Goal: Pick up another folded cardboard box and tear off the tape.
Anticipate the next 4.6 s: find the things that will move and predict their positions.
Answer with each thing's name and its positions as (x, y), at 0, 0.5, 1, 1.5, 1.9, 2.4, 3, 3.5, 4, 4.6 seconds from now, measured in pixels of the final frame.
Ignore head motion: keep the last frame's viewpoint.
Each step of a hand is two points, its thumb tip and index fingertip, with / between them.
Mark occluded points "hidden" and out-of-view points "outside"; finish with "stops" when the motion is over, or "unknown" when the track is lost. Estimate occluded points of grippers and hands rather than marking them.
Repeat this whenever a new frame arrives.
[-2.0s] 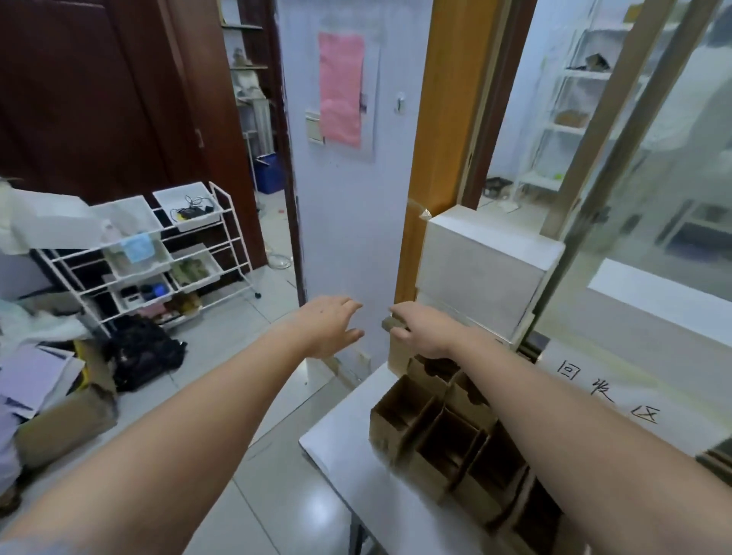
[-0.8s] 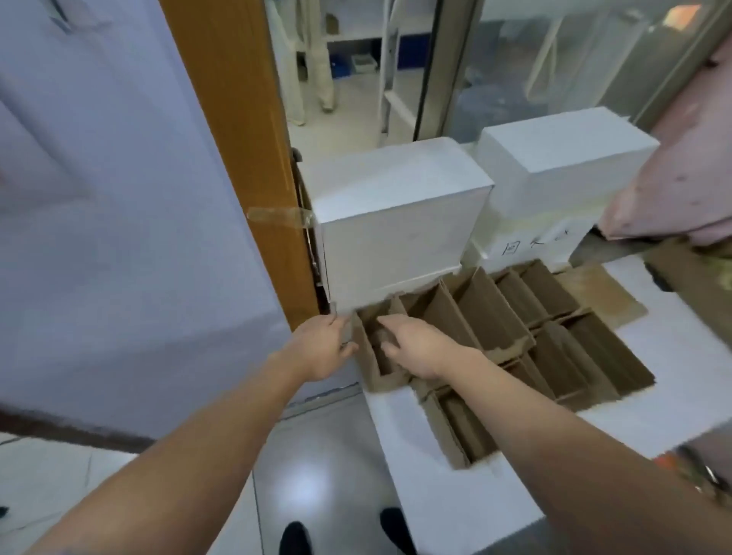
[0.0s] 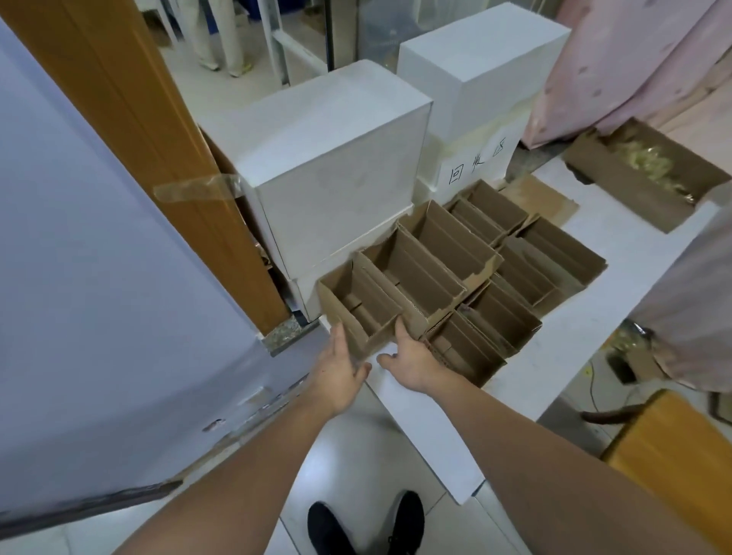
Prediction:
small brown cardboard box: (358, 307) (359, 322) (358, 317) (432, 302) outside outside outside (697, 149) (618, 156) (624, 158)
left hand: (374, 361)/(348, 314) (362, 367)/(348, 334) (349, 363)/(331, 326) (422, 353)/(385, 278) outside outside outside outside/(702, 112) (653, 151)/(619, 129) (664, 145)/(630, 133)
right hand: (380, 353)/(400, 313) (382, 358)/(396, 345) (383, 357)/(383, 314) (466, 346)/(532, 284) outside outside outside outside (654, 148)/(651, 114) (653, 148)/(636, 125)

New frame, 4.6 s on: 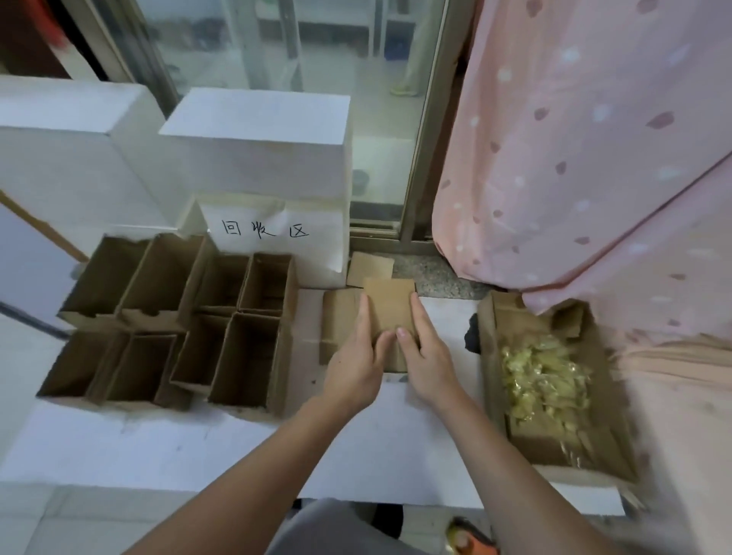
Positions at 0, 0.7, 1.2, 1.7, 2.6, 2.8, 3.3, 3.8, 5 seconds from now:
small brown cardboard box: (390, 320) (383, 348) (383, 337) (374, 349) (365, 359) (366, 359) (362, 359) (364, 360) (375, 362)
left hand: (393, 329)/(363, 289) (386, 365)/(357, 309) (387, 392)/(368, 302) (367, 319)/(358, 287) (356, 314)/(357, 299) (377, 332)/(348, 290) (394, 363)/(353, 283) (376, 357)/(359, 294) (381, 338)/(361, 287)
right hand: (401, 328)/(414, 293) (382, 365)/(403, 316) (396, 323)/(404, 292) (381, 332)/(388, 294) (390, 324)/(393, 305) (394, 315)/(399, 311) (380, 324)/(387, 319) (386, 317)/(381, 303) (394, 278)/(378, 290)

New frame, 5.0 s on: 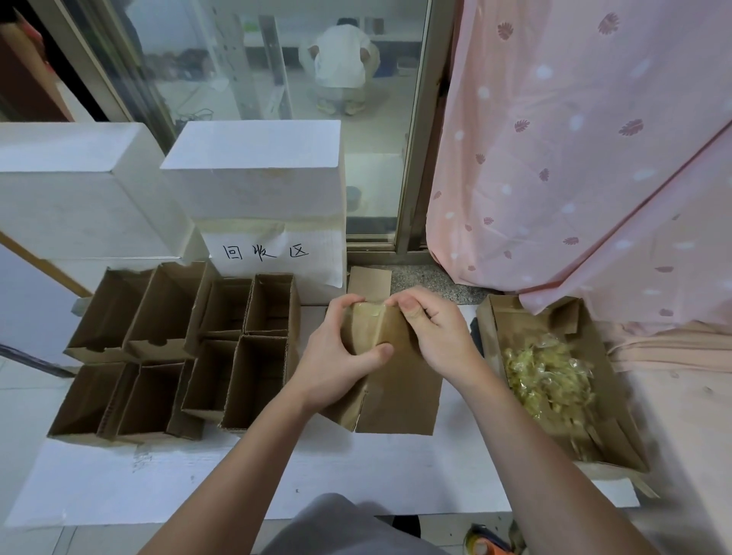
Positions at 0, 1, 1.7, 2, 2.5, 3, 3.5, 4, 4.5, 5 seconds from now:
small brown cardboard box: (387, 373) (366, 355) (372, 362) (383, 374) (379, 386) (382, 386) (388, 386) (375, 393) (377, 387) (371, 384)
left hand: (390, 350)/(366, 302) (401, 352)/(350, 281) (411, 363)/(352, 284) (401, 363)/(367, 305) (367, 337)/(357, 335) (349, 342)/(366, 327) (374, 353)/(369, 322) (355, 328)/(366, 318) (396, 378)/(364, 301) (381, 361)/(360, 322)
right hand: (399, 291)/(384, 303) (366, 320)/(368, 307) (361, 317)/(361, 302) (378, 311)/(375, 315) (367, 329)/(360, 320) (375, 334)/(365, 332) (391, 328)/(383, 325) (366, 343)/(367, 324) (375, 334)/(372, 326) (359, 355)/(346, 330)

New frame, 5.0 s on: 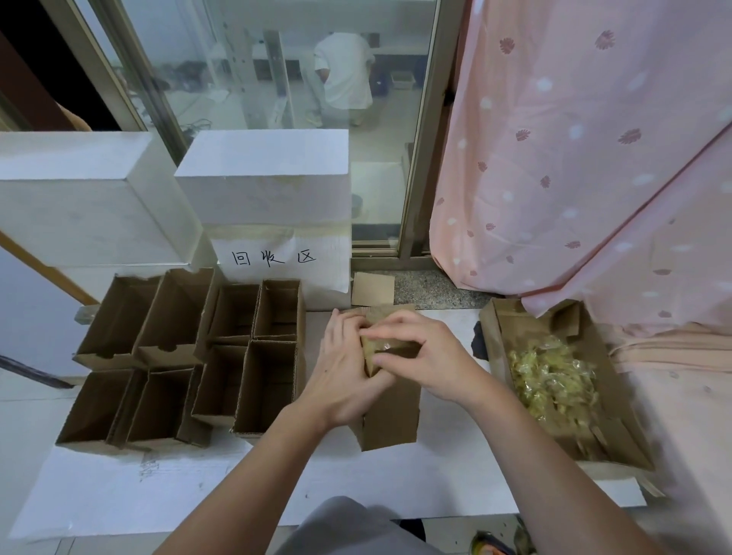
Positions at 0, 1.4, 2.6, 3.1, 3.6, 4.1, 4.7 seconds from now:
small brown cardboard box: (387, 385) (379, 370) (380, 341) (381, 341) (390, 343) (398, 330) (392, 324)
left hand: (395, 362)/(372, 325) (412, 360)/(374, 316) (410, 342)/(377, 302) (397, 341)/(367, 300) (397, 347)/(375, 301) (397, 323)/(379, 275) (403, 331)/(369, 283)
right hand: (375, 356)/(362, 331) (393, 348)/(388, 325) (402, 314)/(396, 315) (407, 331)/(397, 300) (419, 304)/(406, 295) (419, 298)/(420, 286) (393, 324)/(390, 293)

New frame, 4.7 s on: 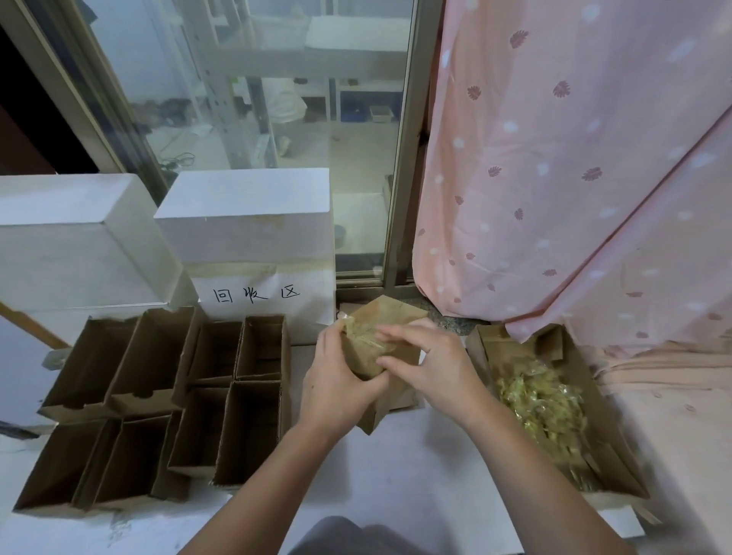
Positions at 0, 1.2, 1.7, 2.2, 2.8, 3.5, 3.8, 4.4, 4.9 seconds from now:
small brown cardboard box: (377, 362) (389, 390) (389, 399) (386, 400) (381, 388) (385, 391) (378, 395) (383, 408) (383, 406)
left hand: (389, 368)/(353, 320) (395, 389)/(369, 335) (388, 395)/(368, 342) (386, 400)/(366, 345) (395, 390)/(371, 339) (394, 404)/(370, 335) (392, 414)/(374, 339) (390, 421)/(368, 352) (390, 423)/(372, 353)
right hand: (378, 362)/(374, 330) (386, 356)/(384, 356) (370, 375)/(367, 350) (373, 356)/(373, 364) (372, 362)/(370, 361) (382, 379)/(372, 357) (393, 352)/(385, 356) (374, 394)/(366, 381) (384, 362)/(367, 330)

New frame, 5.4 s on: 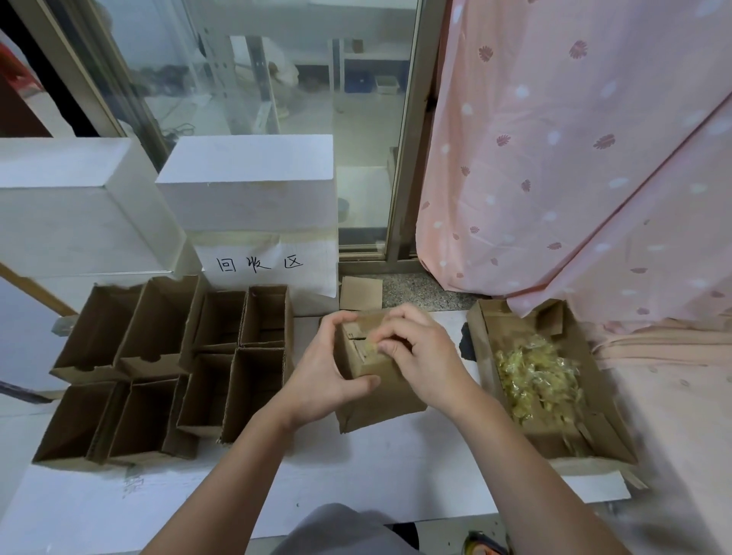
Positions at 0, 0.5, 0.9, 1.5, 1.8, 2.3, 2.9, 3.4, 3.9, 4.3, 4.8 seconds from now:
small brown cardboard box: (379, 371) (373, 375) (371, 384) (366, 382) (367, 380) (372, 371) (395, 366) (401, 353) (399, 353) (387, 350) (383, 356)
left hand: (378, 382)/(358, 318) (374, 389)/(354, 321) (369, 402)/(351, 336) (365, 409)/(347, 345) (377, 417)/(360, 347) (377, 400)/(358, 336) (398, 394)/(378, 327) (407, 373)/(385, 312) (403, 373)/(387, 312) (390, 366)/(370, 307) (382, 373)/(363, 310)
right hand: (381, 342)/(371, 344) (373, 351)/(364, 346) (386, 343)/(396, 351) (377, 357)/(372, 347) (370, 359)/(384, 369) (384, 353)/(385, 363) (404, 347)/(409, 348) (411, 326)/(412, 329) (414, 322)/(413, 327) (398, 325)/(398, 327) (397, 328)/(404, 330)

